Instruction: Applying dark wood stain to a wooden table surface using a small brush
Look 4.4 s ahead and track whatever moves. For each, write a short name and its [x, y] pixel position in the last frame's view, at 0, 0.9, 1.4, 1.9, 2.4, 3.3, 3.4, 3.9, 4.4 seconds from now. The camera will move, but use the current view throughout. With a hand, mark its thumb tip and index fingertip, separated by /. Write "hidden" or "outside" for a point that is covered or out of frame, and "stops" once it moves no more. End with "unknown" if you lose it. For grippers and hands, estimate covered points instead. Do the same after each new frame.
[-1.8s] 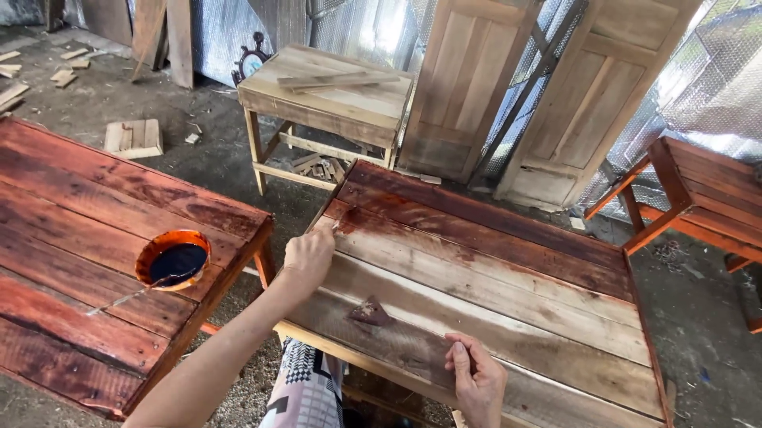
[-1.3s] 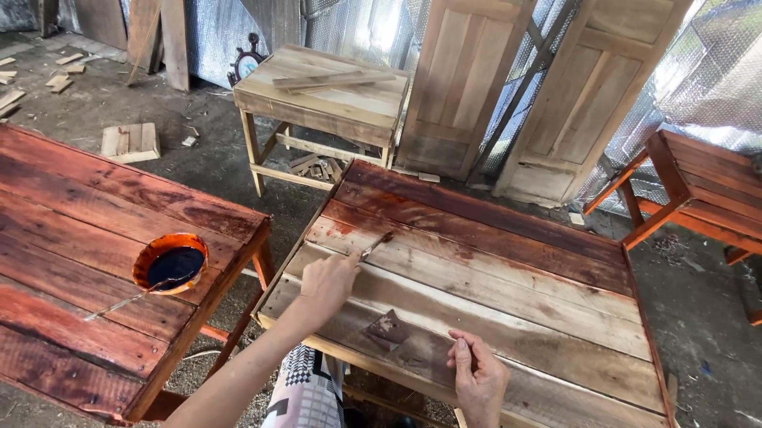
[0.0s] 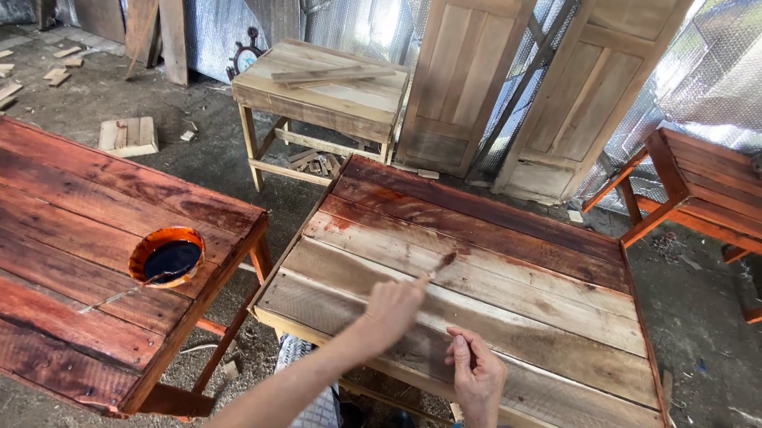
small stain-covered toothbrush: [432, 272] [438, 258] [407, 240] [387, 226] [450, 257] [453, 252] [432, 234] [413, 221] [393, 240]
left hand: [400, 291]/[423, 273] [411, 275]/[430, 260] [385, 247]/[410, 230] [375, 247]/[384, 222] [414, 267]/[447, 254] [422, 261]/[449, 251] [412, 240]/[432, 226] [397, 237]/[413, 215] [353, 242]/[392, 226]

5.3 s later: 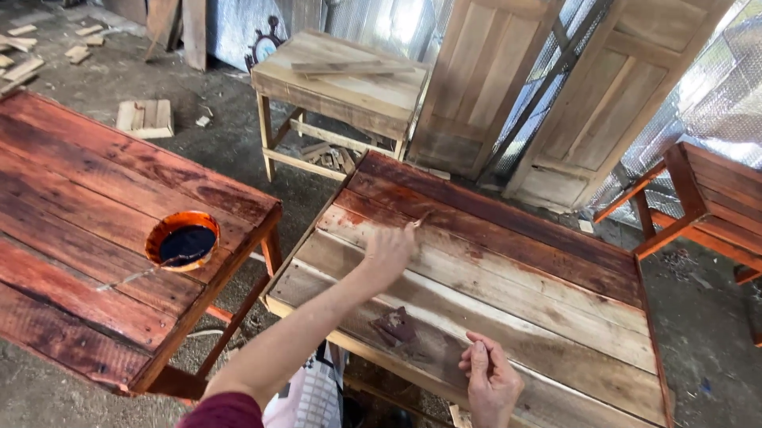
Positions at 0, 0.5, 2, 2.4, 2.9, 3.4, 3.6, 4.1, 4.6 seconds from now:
small stain-covered toothbrush: [416, 225] [350, 193] [352, 181] [374, 209] [346, 184] [389, 244] [426, 266] [450, 281] [502, 279]
folded maroon sandpaper: [394, 326] [394, 326] [394, 326] [394, 326] [394, 326] [394, 326] [394, 326] [394, 326] [372, 299]
left hand: [391, 245]/[409, 223] [340, 210]/[347, 190] [336, 202]/[336, 192] [350, 229]/[377, 203] [336, 203]/[330, 201] [389, 252]/[400, 244] [416, 278]/[432, 284] [434, 314]/[445, 285] [406, 319]/[413, 298]
right hand: [478, 345]/[468, 335] [478, 344]/[467, 335] [477, 342]/[466, 333] [474, 340]/[463, 332] [477, 342]/[465, 337] [472, 340]/[462, 332] [468, 340]/[456, 330] [437, 321]/[429, 329] [500, 300]/[495, 299]

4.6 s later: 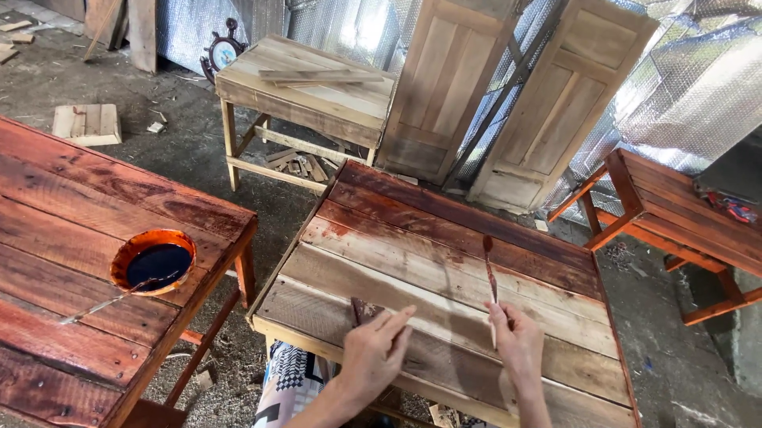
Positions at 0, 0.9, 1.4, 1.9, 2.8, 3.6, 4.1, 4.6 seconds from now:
small stain-covered toothbrush: [492, 285] [437, 270] [431, 267] [495, 288] [431, 279] [444, 288] [460, 290] [466, 285]
orange bowl of dark stain: [154, 263] [154, 263] [154, 263] [154, 263] [154, 263] [153, 263] [200, 249] [347, 260]
thin stirring stick: [109, 302] [109, 302] [109, 302] [109, 302] [109, 302] [108, 302] [140, 275] [300, 260]
left hand: [409, 331]/[415, 310] [381, 319]/[373, 299] [382, 324]/[376, 301] [382, 323]/[377, 303] [164, 330]/[142, 329] [148, 286]/[118, 279] [186, 275]/[176, 258] [331, 276]/[321, 253]
right hand: [492, 306]/[485, 304] [446, 290]/[449, 289] [445, 291]/[430, 286] [500, 317]/[494, 303] [447, 301]/[440, 290] [458, 322]/[453, 302] [474, 323]/[470, 304] [468, 322]/[470, 297]

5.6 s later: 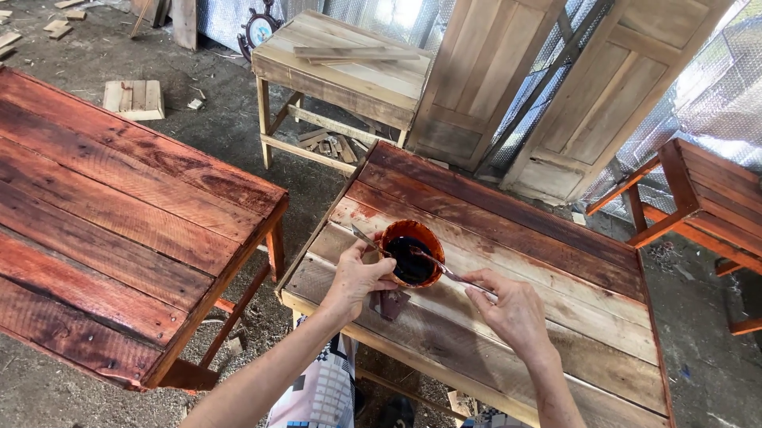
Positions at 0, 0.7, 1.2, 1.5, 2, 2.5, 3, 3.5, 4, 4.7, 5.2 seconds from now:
small stain-covered toothbrush: [448, 271] [461, 278] [458, 247] [451, 234] [452, 233] [459, 242] [506, 216] [463, 228] [522, 245] [538, 262] [551, 280]
orange bowl of dark stain: [411, 254] [404, 246] [398, 248] [397, 248] [397, 247] [398, 247] [401, 247] stops
thin stirring stick: [373, 244] [363, 235] [355, 239] [353, 239] [353, 239] [353, 240] stops
left hand: [396, 263]/[387, 236] [389, 253]/[379, 245] [384, 256]/[375, 230] [381, 257]/[369, 233] [381, 256]/[367, 232] [382, 258]/[363, 229] [386, 259]/[366, 229] [383, 257]/[358, 224] [382, 258]/[357, 226] [384, 260]/[366, 228] [385, 261]/[367, 229]
right hand: [468, 289]/[462, 279] [483, 283]/[469, 284] [490, 250]/[485, 257] [474, 238]/[470, 234] [473, 241]/[472, 239] [477, 251]/[472, 245] [525, 250]/[518, 234] [472, 249]/[469, 238] [530, 262]/[530, 255] [538, 273]/[530, 279] [558, 285]/[559, 314]

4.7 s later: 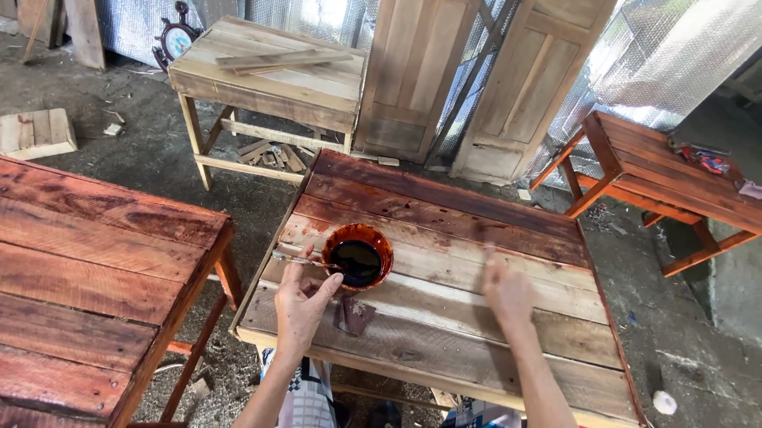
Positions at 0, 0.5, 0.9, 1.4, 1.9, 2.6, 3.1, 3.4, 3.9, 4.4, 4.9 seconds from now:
small stain-covered toothbrush: [489, 248] [504, 263] [492, 251] [460, 232] [458, 246] [485, 266] [555, 246] [516, 267] [545, 289] [526, 279] [560, 280]
left hand: [338, 276]/[315, 245] [339, 277]/[316, 246] [341, 277]/[317, 246] [343, 278]/[318, 244] [341, 278]/[314, 246] [344, 278]/[313, 245] [341, 275]/[326, 270] [340, 274]/[315, 288] [344, 277]/[319, 249] [342, 275]/[325, 280] [344, 279]/[324, 253]
right hand: [491, 259]/[485, 266] [511, 268]/[516, 294] [487, 263]/[485, 261] [457, 241]/[460, 230] [460, 249]/[466, 285] [493, 285]/[493, 293] [551, 262]/[552, 258] [515, 281]/[522, 282] [545, 295]/[548, 303] [528, 282]/[527, 297] [560, 294]/[560, 299]

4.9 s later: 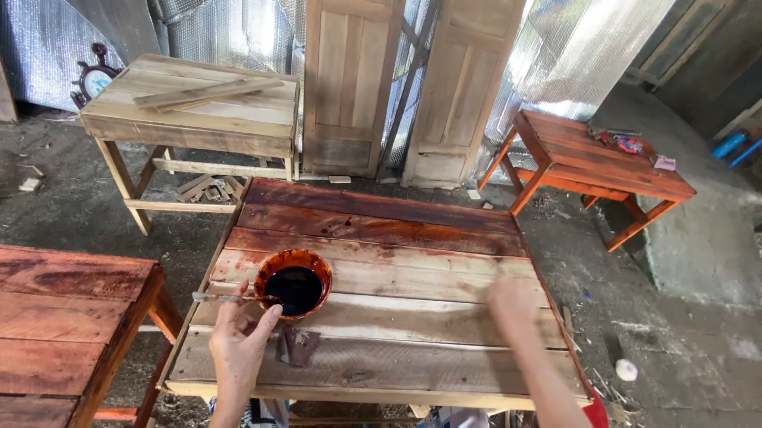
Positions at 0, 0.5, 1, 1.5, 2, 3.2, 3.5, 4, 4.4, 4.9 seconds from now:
small stain-covered toothbrush: [499, 271] [448, 257] [395, 251] [355, 251] [374, 242] [349, 231] [352, 249] [358, 255] [390, 260] [398, 252]
orange bowl of dark stain: [294, 284] [292, 284] [288, 286] [284, 285] [267, 288] stops
thin stirring stick: [235, 297] [233, 297] [228, 300] [227, 298] [208, 305] stops
left hand: [276, 309]/[253, 287] [275, 307]/[242, 277] [271, 300]/[263, 284] [271, 299]/[265, 284] [255, 305]/[244, 281] stops
right hand: [501, 285]/[502, 289] [452, 265]/[447, 250] [391, 254]/[406, 281] [350, 262]/[353, 249] [363, 264]/[376, 234] [330, 261]/[359, 249] [354, 267]/[359, 263] [356, 274]/[344, 272] [391, 275]/[390, 257] [403, 257]/[396, 250]

